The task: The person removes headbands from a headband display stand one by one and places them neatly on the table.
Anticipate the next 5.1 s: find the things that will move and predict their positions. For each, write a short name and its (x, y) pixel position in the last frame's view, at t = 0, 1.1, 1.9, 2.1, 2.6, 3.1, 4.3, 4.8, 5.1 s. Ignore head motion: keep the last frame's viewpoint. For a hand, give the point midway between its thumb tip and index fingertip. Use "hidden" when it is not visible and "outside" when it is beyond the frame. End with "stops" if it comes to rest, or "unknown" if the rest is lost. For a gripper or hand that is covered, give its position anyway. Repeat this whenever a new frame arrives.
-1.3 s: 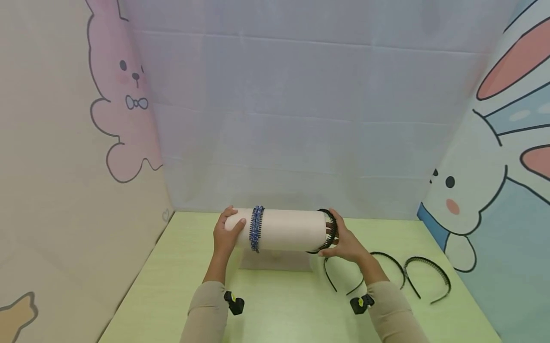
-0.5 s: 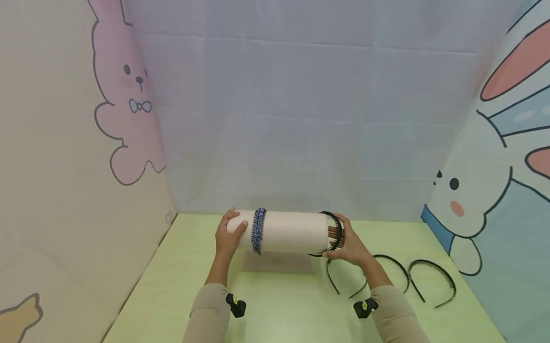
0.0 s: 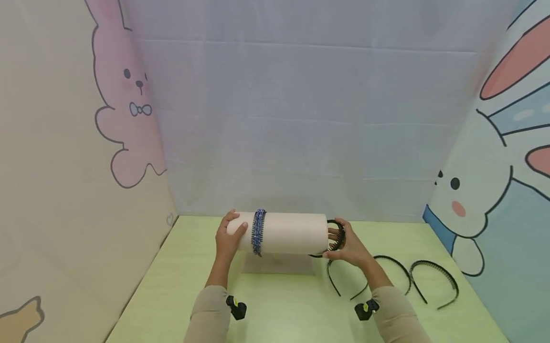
black toothed headband: (339, 237) (337, 252) (334, 264) (337, 264) (334, 263) (334, 261) (335, 278) (339, 290) (351, 302)
right hand: (329, 235) (334, 245) (335, 251) (335, 251) (334, 252) (336, 253) (339, 272) (346, 279) (353, 282)

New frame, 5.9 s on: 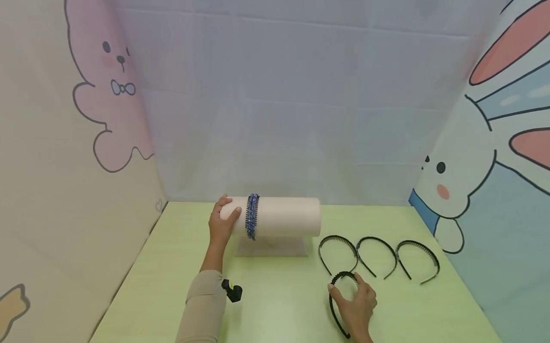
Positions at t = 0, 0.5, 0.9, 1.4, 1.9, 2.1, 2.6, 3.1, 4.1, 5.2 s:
right hand: (342, 278) (338, 285) (338, 279) (338, 276) (343, 274) (343, 273) (330, 250) (323, 237) (295, 222) (256, 199)

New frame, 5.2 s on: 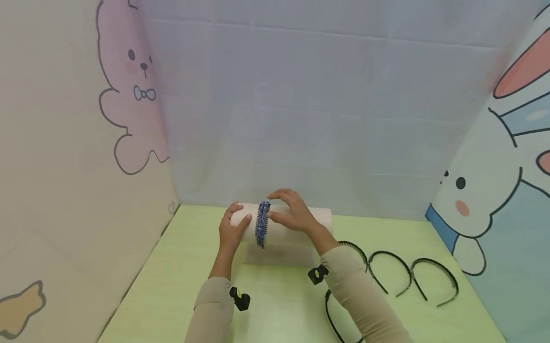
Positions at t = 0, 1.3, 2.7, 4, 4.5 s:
blue beaded headband: (264, 224) (266, 225) (287, 226) (310, 227) (319, 227)
right hand: (267, 206) (260, 214) (280, 218) (303, 221) (312, 221)

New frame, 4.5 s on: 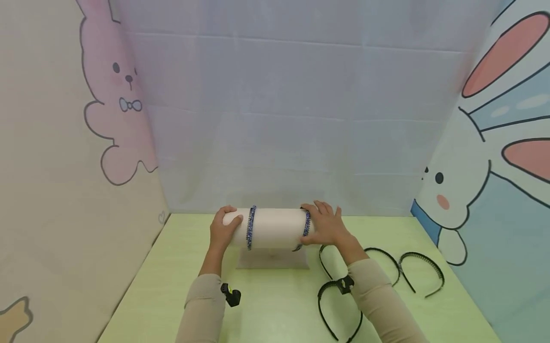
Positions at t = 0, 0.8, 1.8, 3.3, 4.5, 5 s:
blue beaded headband: (307, 227) (315, 226) (323, 227) (344, 265) (366, 302) (381, 301)
right hand: (300, 222) (308, 221) (317, 223) (347, 259) (374, 291) (388, 289)

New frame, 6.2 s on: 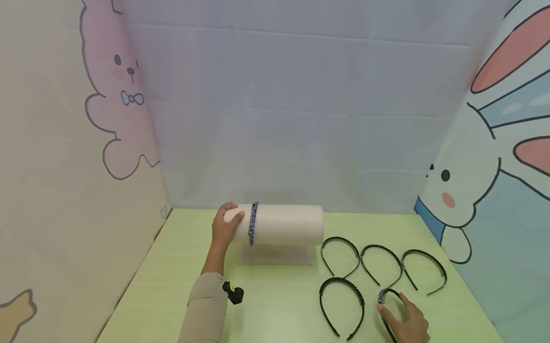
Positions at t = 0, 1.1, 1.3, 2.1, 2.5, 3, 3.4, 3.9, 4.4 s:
blue beaded headband: (393, 310) (385, 305) (384, 302) (389, 299) stops
right hand: (390, 300) (383, 291) (383, 288) (384, 278) (377, 267) (362, 259) (349, 256) (337, 250) (324, 242)

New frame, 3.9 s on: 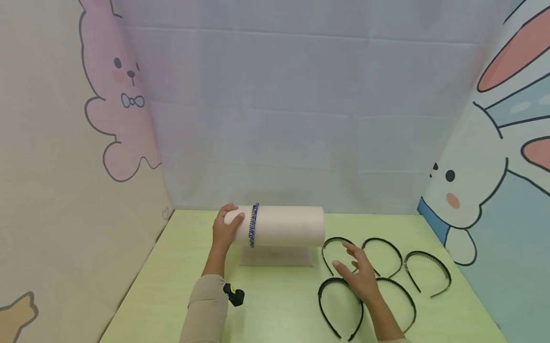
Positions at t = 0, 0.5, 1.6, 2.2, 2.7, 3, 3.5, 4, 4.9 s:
right hand: (338, 253) (325, 244) (311, 223) (295, 219) (273, 217) (259, 214) (248, 212) (246, 218) (251, 220)

